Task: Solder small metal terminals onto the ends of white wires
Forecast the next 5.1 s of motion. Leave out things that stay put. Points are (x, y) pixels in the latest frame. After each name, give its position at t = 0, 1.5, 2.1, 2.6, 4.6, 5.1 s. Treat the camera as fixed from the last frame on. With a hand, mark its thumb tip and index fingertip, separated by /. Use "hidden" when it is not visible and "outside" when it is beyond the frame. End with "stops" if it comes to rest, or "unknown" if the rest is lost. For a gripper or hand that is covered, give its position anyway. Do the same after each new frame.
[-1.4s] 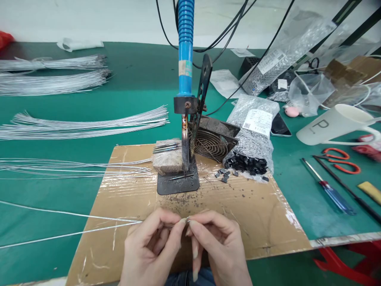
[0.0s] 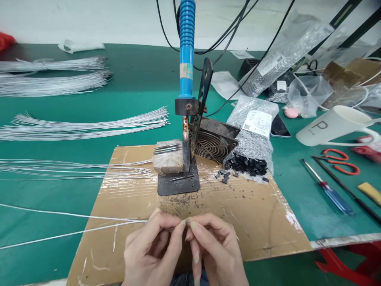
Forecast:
pair of white wires: (89, 230) (50, 171) hidden hidden hidden hidden
pair of white wires: hidden hidden hidden (61, 117) (76, 231) (96, 228)
left hand: (181, 226)/(182, 234) (134, 144)/(136, 141) (131, 122)/(129, 120) (124, 121)/(120, 119) (117, 264)/(132, 222) (184, 231)/(185, 244)
right hand: (194, 221)/(186, 232) (246, 201)/(235, 205) unknown

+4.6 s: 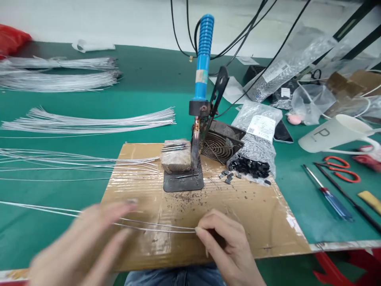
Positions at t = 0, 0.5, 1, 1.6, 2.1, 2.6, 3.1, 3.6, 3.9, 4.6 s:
pair of white wires: (92, 216) (109, 216) (114, 212) (111, 213) (111, 214) (109, 212) (108, 215) (107, 220) stops
left hand: (126, 251)/(143, 212) (189, 225)/(189, 238) (187, 217)/(186, 229) (192, 217)/(189, 230) (192, 219)/(189, 236) (190, 219)/(188, 237) (190, 221)/(187, 231) (194, 218)/(188, 228) (194, 215)/(187, 225) (186, 221)/(188, 226)
right hand: (201, 226)/(201, 246) (200, 225)/(201, 242) (205, 208)/(195, 215) (199, 215)/(193, 220) (200, 219)/(194, 226) (200, 221)/(194, 229) (202, 216)/(195, 225) (202, 215)/(195, 220) (202, 216)/(195, 219) (197, 218)/(193, 224)

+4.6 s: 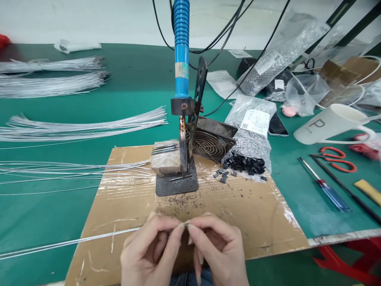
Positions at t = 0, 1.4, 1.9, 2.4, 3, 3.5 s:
pair of white wires: (89, 238) (90, 235) (88, 245) (89, 245) (89, 246) (77, 242)
left hand: (179, 227)/(181, 234) (180, 230)/(180, 235) (179, 230)/(176, 234) (183, 233)/(180, 241) (182, 235)/(180, 238) (167, 228)/(168, 232)
right hand: (189, 226)/(185, 232) (193, 225)/(187, 235) (190, 227)/(184, 234) (191, 225)/(188, 243) (195, 228)/(189, 238) (210, 216)/(204, 220)

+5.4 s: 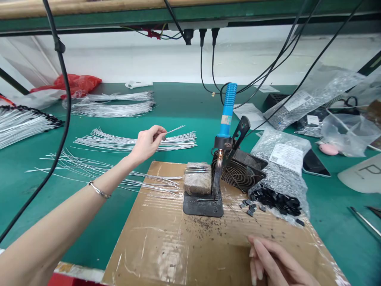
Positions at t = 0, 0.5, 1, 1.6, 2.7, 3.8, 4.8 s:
pair of white wires: (131, 144) (134, 146) (116, 172) (130, 203) (134, 217) (144, 220) (142, 222)
left hand: (168, 135)/(166, 133) (172, 143)/(170, 141) (158, 179)/(153, 184) (172, 235)/(166, 243) (167, 259)/(179, 244) (210, 242)/(205, 258) (212, 249)/(203, 269)

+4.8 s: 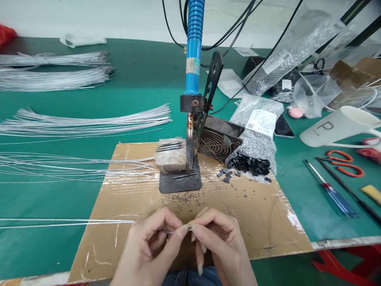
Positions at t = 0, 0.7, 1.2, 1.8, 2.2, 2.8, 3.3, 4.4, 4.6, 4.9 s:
pair of white wires: (92, 222) (92, 222) (92, 225) (92, 226) (92, 228) stops
left hand: (187, 225)/(180, 243) (185, 223)/(181, 239) (184, 222)/(183, 234) (186, 222)/(183, 234) (187, 222)/(185, 233) (186, 220)/(183, 233) (184, 223)/(181, 232) (184, 226)/(184, 235) (184, 226)/(184, 233) (183, 225)/(182, 232)
right hand: (195, 225)/(192, 237) (195, 221)/(191, 230) (195, 219)/(191, 228) (195, 218)/(191, 230) (196, 218)/(191, 229) (191, 220)/(187, 222) (195, 221)/(192, 228) (197, 222)/(192, 234) (195, 222)/(191, 233) (196, 221)/(190, 230)

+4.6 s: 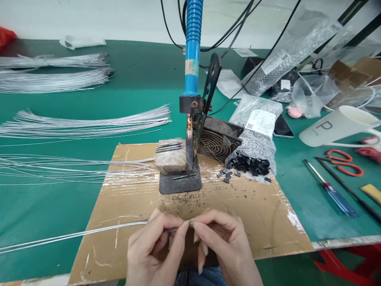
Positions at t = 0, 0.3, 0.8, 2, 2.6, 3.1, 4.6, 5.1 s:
pair of white wires: (92, 231) (93, 232) (92, 235) (55, 167) hidden hidden hidden hidden
pair of white wires: hidden hidden hidden hidden (87, 126) (52, 127) (60, 221) (74, 240)
left hand: (184, 227)/(184, 234) (184, 226)/(183, 232) (184, 227)/(182, 232) (136, 153)/(138, 149) (140, 127)/(138, 122) (101, 117)/(103, 125) unknown
right hand: (195, 223)/(191, 234) (196, 222)/(191, 231) (196, 225)/(189, 229) (239, 208)/(229, 210) (237, 210)/(229, 210) (237, 211)/(229, 213) (196, 231)/(195, 250) (191, 234)/(191, 251)

